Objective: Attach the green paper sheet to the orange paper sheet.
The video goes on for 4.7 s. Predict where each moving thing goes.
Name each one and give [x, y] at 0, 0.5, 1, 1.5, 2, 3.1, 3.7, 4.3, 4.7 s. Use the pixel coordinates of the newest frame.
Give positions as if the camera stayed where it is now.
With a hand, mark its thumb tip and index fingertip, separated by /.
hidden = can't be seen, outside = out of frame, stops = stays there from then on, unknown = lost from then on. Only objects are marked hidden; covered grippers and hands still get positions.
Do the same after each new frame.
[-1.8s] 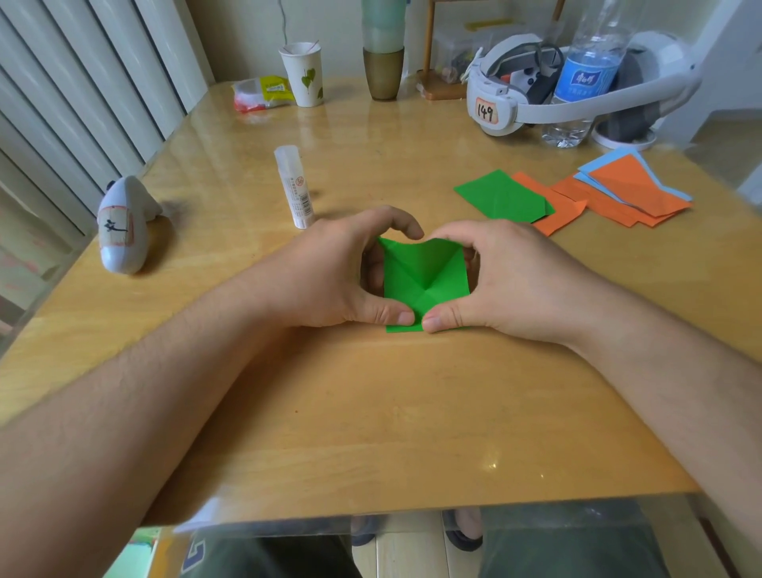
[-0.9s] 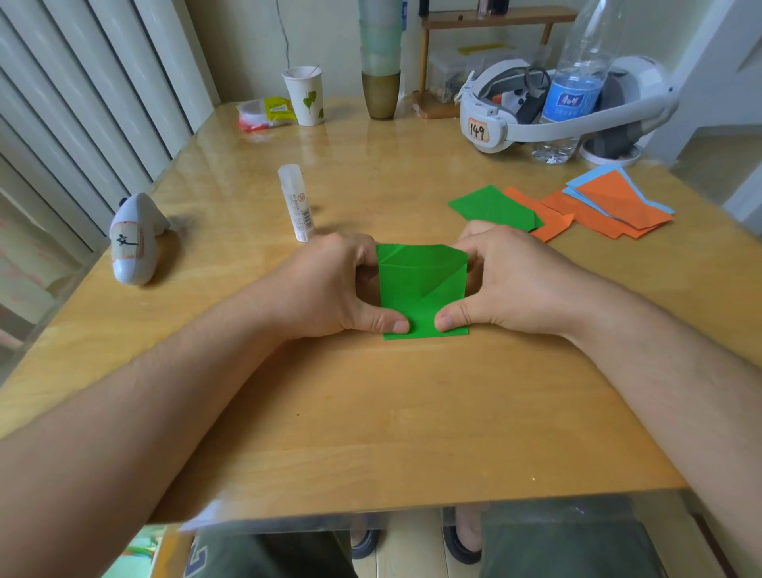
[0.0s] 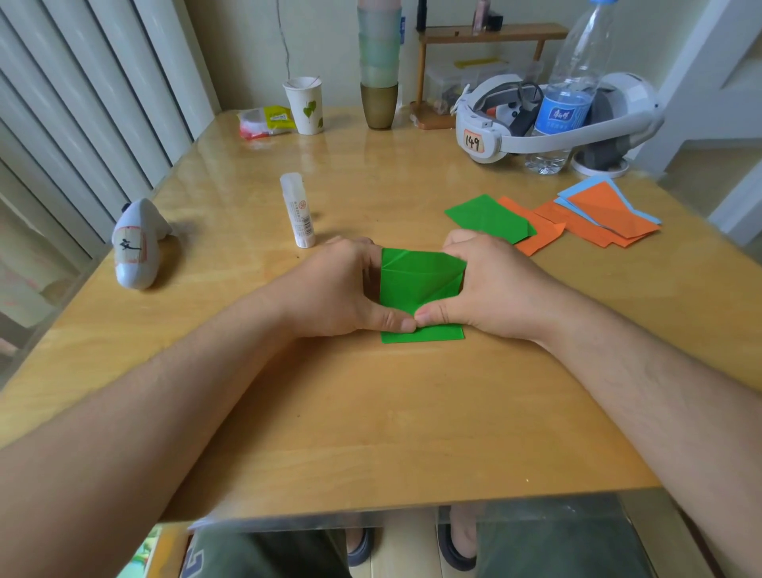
left hand: [419, 327]/[410, 293] [411, 314]/[404, 291] [406, 307]/[402, 290] [400, 304]/[400, 286] [403, 298]/[407, 280] [403, 278]/[403, 266] [403, 265]/[400, 263] [390, 261]/[415, 260] [363, 265]/[383, 262]
right hand: [406, 322]/[431, 289] [412, 319]/[417, 295] [405, 312]/[421, 298] [412, 304]/[425, 294] [412, 299]/[428, 287] [411, 276]/[428, 270] [419, 260]/[432, 262] [444, 263]/[411, 267] [464, 262]/[430, 267]

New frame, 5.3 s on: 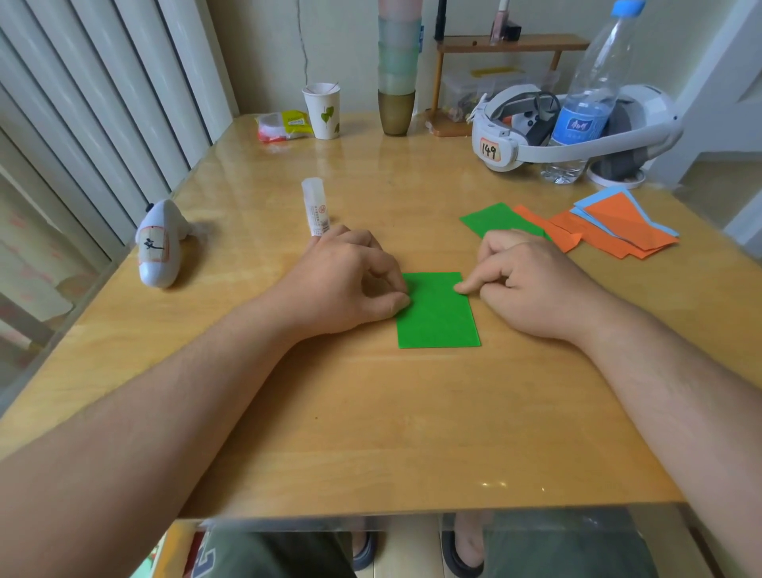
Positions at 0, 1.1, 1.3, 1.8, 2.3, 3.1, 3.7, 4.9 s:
green paper sheet with orange backing: [437, 310] [435, 310] [435, 310] [434, 310] [433, 311] [444, 275] [442, 218] [429, 230]
left hand: [411, 300]/[405, 293] [404, 323]/[414, 310] [404, 321]/[415, 307] [398, 320]/[415, 307] [396, 321]/[414, 304] [428, 275]/[424, 271] [390, 189]/[401, 197] [404, 227]/[378, 190]
right hand: [481, 287]/[454, 291] [479, 348]/[471, 339] [471, 343]/[463, 339] [474, 347]/[464, 337] [468, 337]/[471, 342] [443, 296]/[442, 254] [449, 200]/[464, 189] [443, 189]/[431, 198]

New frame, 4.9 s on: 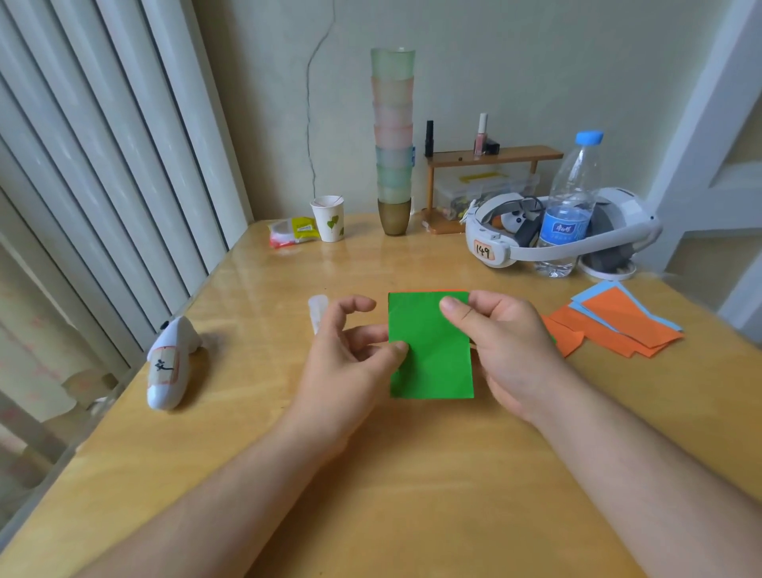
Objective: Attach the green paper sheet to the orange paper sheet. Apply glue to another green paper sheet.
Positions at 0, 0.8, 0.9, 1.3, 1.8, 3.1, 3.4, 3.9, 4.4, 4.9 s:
green paper sheet with orange backing: [431, 346] [422, 375] [420, 376] [404, 372] [402, 346] [396, 304] [396, 277] [359, 279] [380, 302] [380, 302]
left hand: [406, 344]/[380, 310] [389, 326]/[395, 339] [388, 323]/[393, 337] [404, 323]/[400, 332] [397, 316]/[412, 334] [382, 318]/[385, 333] [383, 319]/[374, 337] [396, 337]/[390, 342] [419, 374]/[421, 370] [473, 356]/[470, 343]
right hand: [442, 305]/[431, 313] [423, 316]/[433, 339] [418, 314]/[425, 336] [406, 312]/[406, 335] [412, 305]/[419, 338] [426, 315]/[414, 327] [428, 290]/[420, 300] [372, 281]/[375, 294] [445, 300]/[422, 295] [564, 325]/[523, 307]

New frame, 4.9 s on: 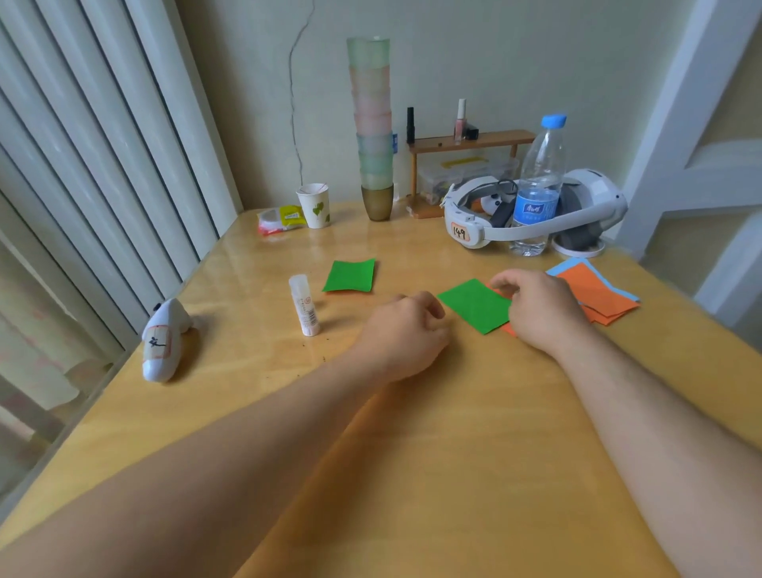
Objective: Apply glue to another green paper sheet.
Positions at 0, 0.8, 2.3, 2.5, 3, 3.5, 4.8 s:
green paper sheet: [477, 305] [448, 297] [411, 369] [409, 364] stops
white glue stick: [305, 307] [305, 307] [305, 307] [305, 307] [305, 307] [362, 292] [426, 269]
translucent glue stick cap: [299, 282] [299, 282] [299, 282] [299, 282] [299, 282] [338, 267] [302, 300]
left hand: [443, 327]/[442, 316] [434, 304]/[416, 258] [408, 370]/[407, 348] [406, 372]/[403, 352] [314, 279]/[264, 263] [367, 302]/[372, 281] [387, 359]/[354, 348]
right hand: [529, 298]/[493, 282] [462, 300]/[455, 260] [410, 357]/[414, 319] [426, 401]/[408, 303] [414, 334]/[413, 292] [388, 310]/[382, 294] [405, 270]/[417, 266]

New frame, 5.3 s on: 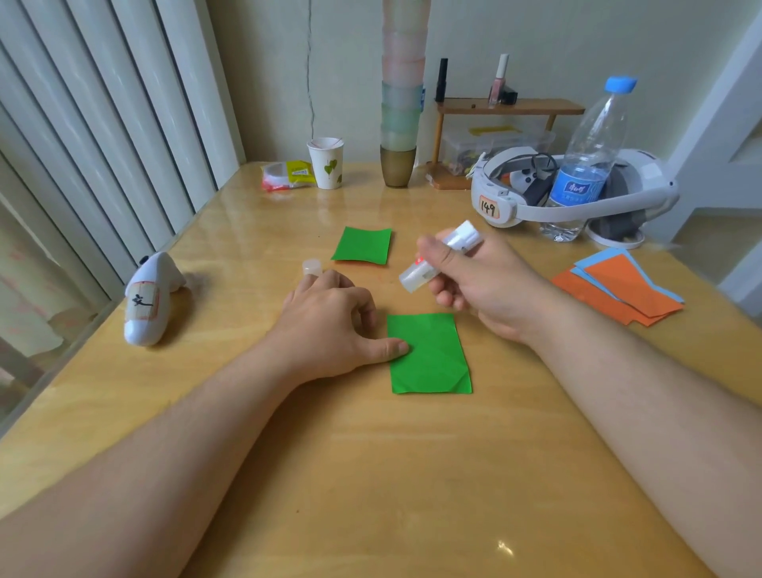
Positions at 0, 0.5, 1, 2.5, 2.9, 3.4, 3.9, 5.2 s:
white glue stick: [441, 256] [424, 278] [419, 286] [469, 282] [417, 283] [433, 286] [426, 287] [418, 294]
left hand: [404, 348]/[366, 331] [401, 334]/[367, 317] [402, 335]/[367, 311] stops
right hand: [416, 236]/[419, 260] [397, 290]/[401, 283] [390, 274]/[412, 289] [448, 283]/[463, 284] [387, 275]/[416, 286] [402, 282]/[427, 291] [403, 288]/[429, 287] [389, 295]/[410, 299]

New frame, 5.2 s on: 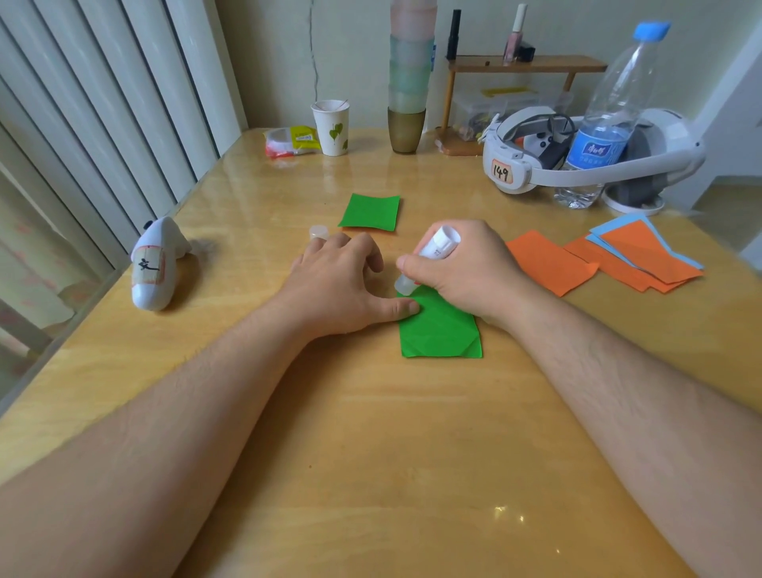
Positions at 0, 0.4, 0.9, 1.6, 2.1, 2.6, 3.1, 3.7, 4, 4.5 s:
white glue stick: [429, 257] [464, 254] [479, 251] [424, 258] [459, 260] [484, 249] [430, 258] [469, 255] [477, 252] [434, 258]
right hand: [398, 260]/[419, 265] [439, 261]/[459, 261] [456, 257]/[470, 259] [395, 261]/[415, 264] [433, 271]/[453, 267] [461, 255]/[482, 255] [403, 259]/[422, 263] [446, 267]/[466, 264] [456, 259]/[475, 259] [405, 262]/[426, 266]

